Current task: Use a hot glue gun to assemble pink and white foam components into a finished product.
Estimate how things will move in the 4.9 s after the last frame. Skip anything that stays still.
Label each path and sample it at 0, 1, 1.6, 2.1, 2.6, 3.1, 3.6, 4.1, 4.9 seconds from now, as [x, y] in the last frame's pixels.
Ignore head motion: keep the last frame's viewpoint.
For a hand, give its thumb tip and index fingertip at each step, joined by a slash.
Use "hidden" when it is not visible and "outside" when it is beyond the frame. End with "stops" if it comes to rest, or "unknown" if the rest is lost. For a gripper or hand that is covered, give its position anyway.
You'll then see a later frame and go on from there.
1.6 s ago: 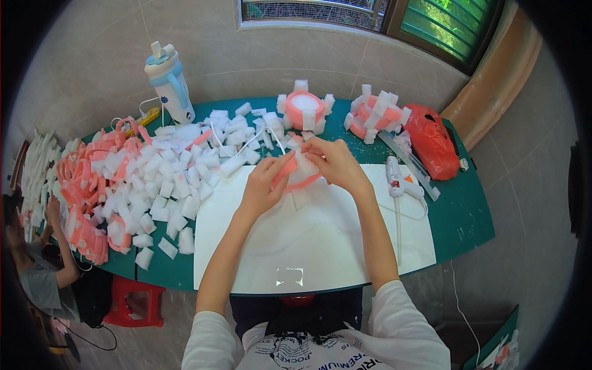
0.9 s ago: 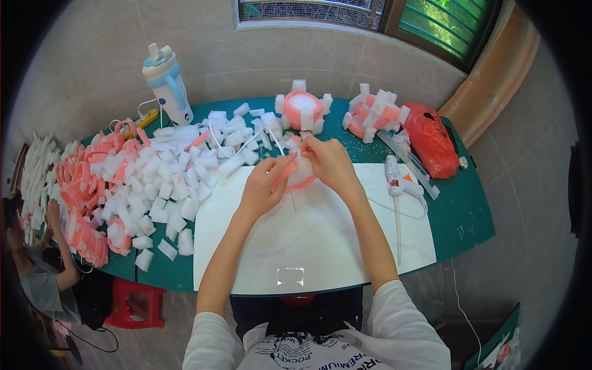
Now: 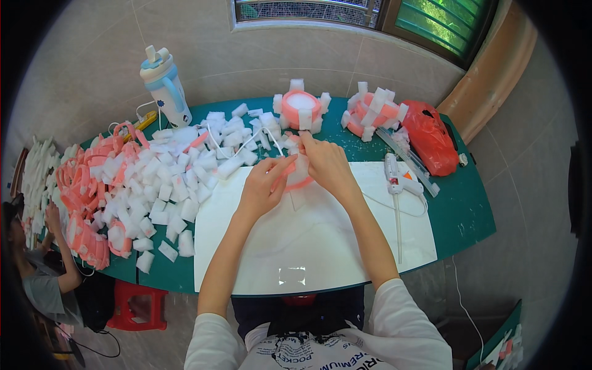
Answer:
right hand: [311, 154]/[305, 146] [349, 115]/[350, 115] [374, 117]/[378, 126] [365, 132]/[358, 119] [309, 162]/[304, 148] [305, 165]/[301, 151] [307, 167]/[301, 151] [309, 174]/[301, 149] [310, 174]/[301, 150]

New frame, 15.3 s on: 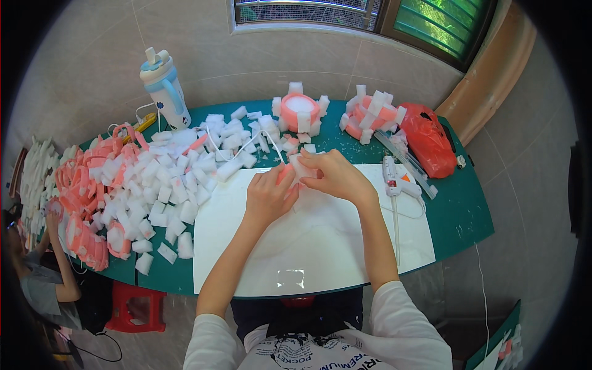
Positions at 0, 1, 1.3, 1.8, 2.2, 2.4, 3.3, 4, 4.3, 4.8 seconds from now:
left hand: [293, 184]/[292, 173] [291, 185]/[291, 177] [291, 184]/[290, 176] [289, 182]/[293, 165] [290, 182]/[297, 162] [290, 183]/[299, 162] [285, 183]/[289, 167] [283, 186]/[285, 175] stops
right hand: [302, 184]/[300, 155] [302, 184]/[299, 157] [303, 183]/[299, 155] [304, 183]/[300, 156] [303, 183]/[299, 155] [303, 181]/[300, 155] [295, 174]/[294, 161] [294, 178]/[292, 170] stops

